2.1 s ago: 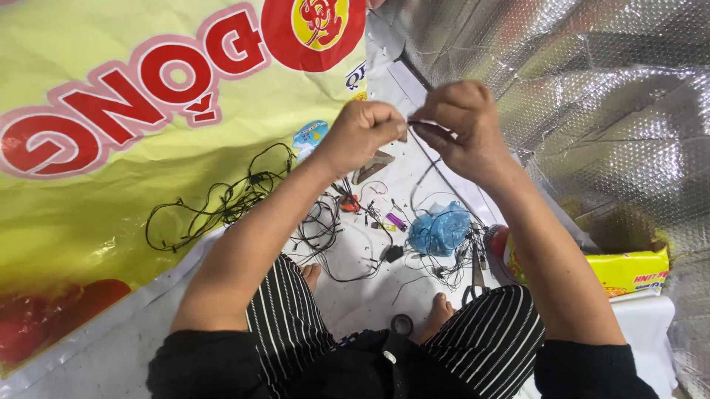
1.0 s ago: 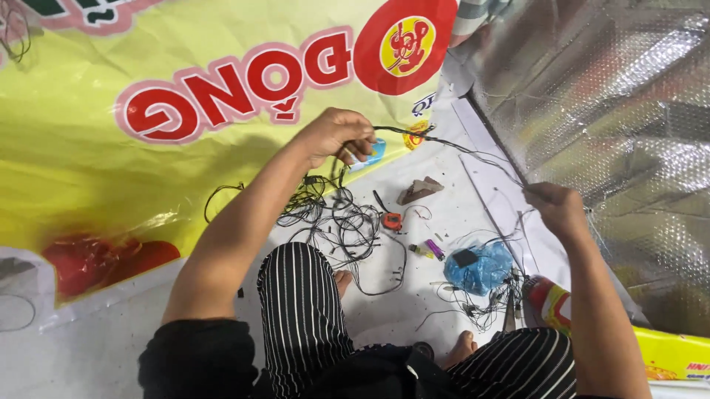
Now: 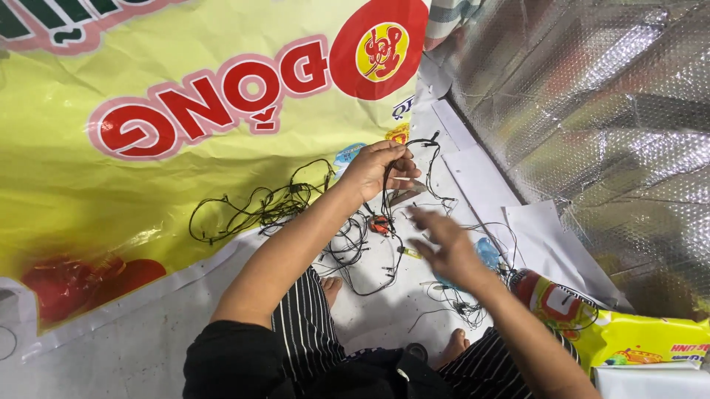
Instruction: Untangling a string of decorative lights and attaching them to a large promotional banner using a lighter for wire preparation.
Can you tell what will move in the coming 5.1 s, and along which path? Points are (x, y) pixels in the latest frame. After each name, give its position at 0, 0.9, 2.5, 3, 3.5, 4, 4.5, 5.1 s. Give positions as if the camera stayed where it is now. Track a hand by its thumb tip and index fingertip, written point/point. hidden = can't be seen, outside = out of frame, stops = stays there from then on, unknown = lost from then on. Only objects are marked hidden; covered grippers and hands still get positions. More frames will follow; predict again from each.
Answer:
black string of decorative lights: (338, 216) (339, 226) (328, 208) (324, 209) (320, 209) (290, 192) (302, 195) (309, 197)
left hand: (402, 146)/(408, 153) (392, 175)/(400, 173) (346, 166)/(358, 153) unknown
right hand: (408, 240)/(408, 211) (402, 249)/(399, 228) unknown

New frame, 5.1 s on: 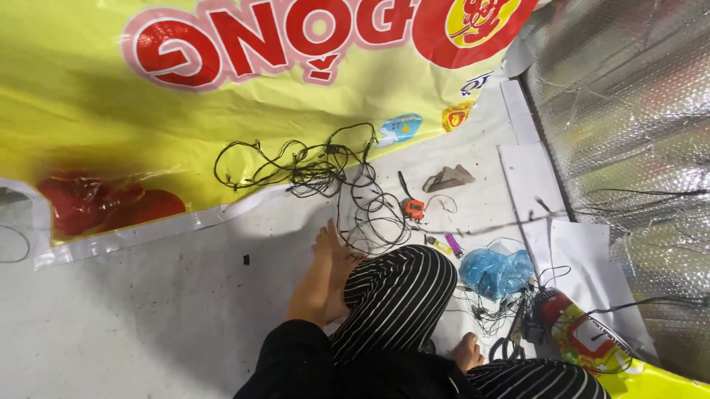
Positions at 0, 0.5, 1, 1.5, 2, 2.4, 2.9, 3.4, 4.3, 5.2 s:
black string of decorative lights: (344, 177) (336, 176) (343, 172) (349, 178) (358, 180) (360, 178) (328, 166) stops
purple lighter: (454, 245) (454, 245) (454, 245) (454, 245) (454, 245) (454, 245) (454, 245) (454, 245) (431, 253) (433, 257)
yellow lighter: (439, 245) (439, 245) (439, 245) (439, 245) (439, 245) (439, 245) (439, 245) (439, 245) (416, 252) (418, 255)
left hand: (356, 251)/(331, 218) (377, 229)/(374, 229) (380, 7)/(382, 28) (355, 70)/(363, 92) (346, 109)/(351, 114) (363, 144)/(346, 127) (403, 217)/(402, 174) (393, 224)/(396, 204) (409, 177)/(426, 189) (422, 171)/(433, 170)
right hand: (644, 332)/(643, 317) (490, 360)/(499, 348) (477, 343)/(487, 336) (663, 282)/(657, 278) (603, 257)/(615, 247) (454, 290)/(454, 280) (432, 288)/(435, 284) (423, 268)/(423, 267) (432, 262)/(433, 254) (424, 265)/(425, 253)

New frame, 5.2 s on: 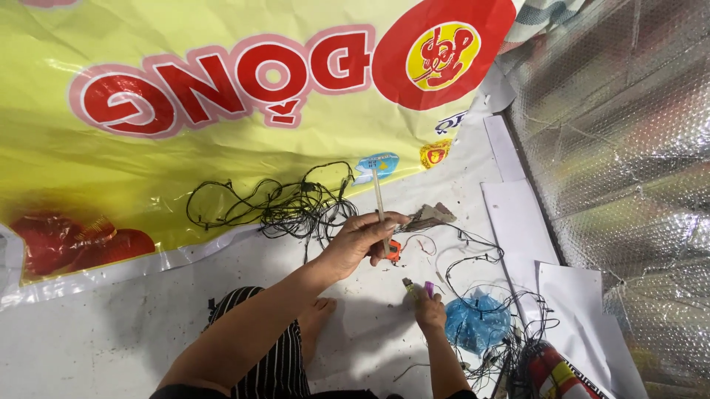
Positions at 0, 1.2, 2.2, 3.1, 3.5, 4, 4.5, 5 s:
purple lighter: (429, 290) (420, 231) (498, 228) (584, 190) (588, 164) (571, 178) (383, 74) (348, 36)
translucent glue stick: (379, 206) (363, 195) (437, 212) (517, 136) (515, 122) (501, 135) (324, 57) (284, 21)
left hand: (391, 225)/(405, 222) (381, 204)/(393, 208) (322, 289)/(315, 279) (277, 260)/(280, 248) (293, 265)/(293, 257) (365, 306)/(362, 303) (302, 65)/(311, 37) (261, 16)/(269, 22)
right hand: (419, 300)/(420, 287) (414, 231)/(409, 220) (461, 228)/(467, 234) (553, 175)/(555, 172) (556, 148)/(557, 144) (534, 166)/(537, 157) (344, 70)/(346, 74) (307, 22)/(311, 31)

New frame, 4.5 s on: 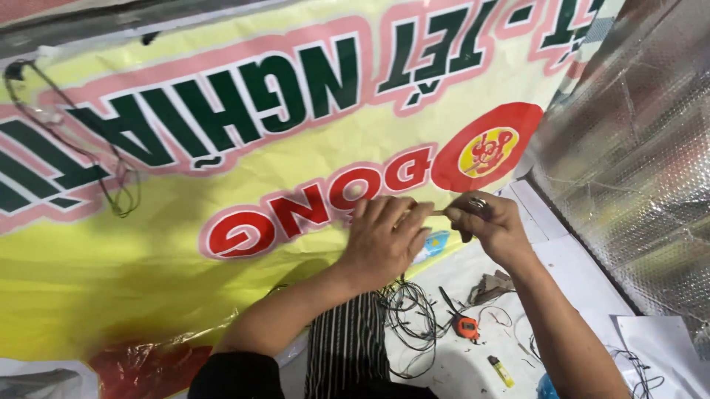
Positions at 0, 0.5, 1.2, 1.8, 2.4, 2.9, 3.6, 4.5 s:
purple lighter: (477, 206) (435, 180) (436, 197) (438, 215) (440, 212) stops
translucent glue stick: (437, 212) (392, 186) (380, 172) (410, 187) (416, 189) (416, 190) (417, 188) hidden
left hand: (428, 227)/(433, 203) (379, 191)/(382, 190) (370, 175)/(376, 174) (398, 189)/(402, 190) (403, 192)/(409, 195) (403, 194)/(408, 197) (406, 189)/(407, 195) (313, 74)/(328, 57)
right hand: (451, 215)/(451, 217) (409, 181)/(414, 187) (421, 199)/(411, 185) (452, 188)/(426, 210) (445, 189)/(430, 208) (441, 187)/(427, 214) (431, 197)/(423, 211) (437, 176)/(418, 202)

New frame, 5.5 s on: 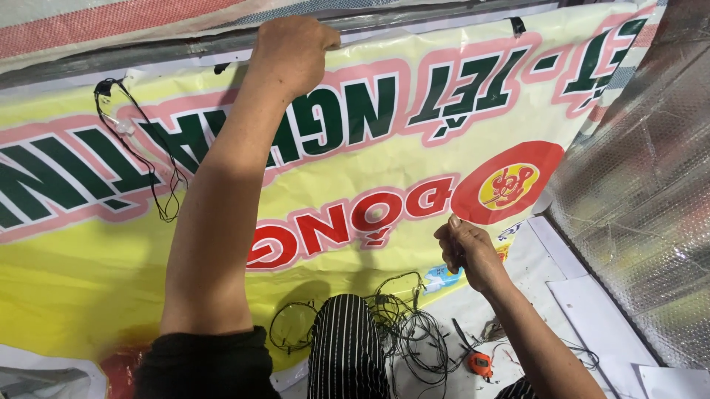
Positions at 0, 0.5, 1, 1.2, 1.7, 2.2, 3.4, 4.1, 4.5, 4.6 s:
purple lighter: (454, 244) (455, 247) (486, 274) (506, 296) (548, 342) (553, 345) (554, 350) stops
left hand: (309, 49)/(332, 42) (303, 47)/(334, 39) (311, 57)/(333, 52) (311, 56)/(328, 54) (307, 56)/(331, 49) (305, 55)/(330, 47) (303, 55)/(332, 47) (315, 52)/(329, 47) (328, 51)/(329, 47) (330, 50)/(331, 46)
right hand: (456, 217)/(439, 240) (456, 222)/(441, 242) (487, 252)/(476, 268) (525, 282)/(517, 295) (551, 315)/(537, 331) (557, 318)/(544, 333) (559, 321)/(546, 337) stops

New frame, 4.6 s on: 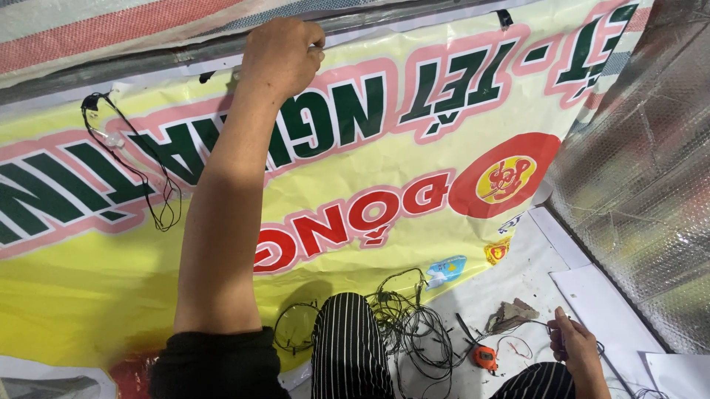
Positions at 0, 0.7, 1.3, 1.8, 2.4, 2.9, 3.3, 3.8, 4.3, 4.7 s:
purple lighter: (558, 338) (558, 337) (567, 333) (571, 331) (558, 326) (444, 262) (422, 266) (422, 265) (452, 248) (438, 189)
translucent glue stick: (314, 48) (315, 48) hidden hidden hidden (386, 229) (399, 246) (401, 250) (398, 227) (401, 150)
left hand: (315, 49)/(315, 45) (308, 53)/(315, 53) (303, 53)/(315, 50) (300, 53)/(314, 50) (304, 42)/(315, 34) (380, 236)/(391, 229) (391, 253)/(403, 248) (393, 254)/(404, 249) (391, 225)/(401, 214) (399, 153)/(401, 141)
right hand: (561, 309)/(550, 326) (561, 309)/(550, 325) (582, 306)/(556, 321) (589, 307)/(559, 320) (574, 302)/(545, 312) (452, 239)/(437, 253) (422, 245)/(410, 263) (421, 247)/(408, 267) (414, 243)/(421, 234) (398, 180)/(407, 163)

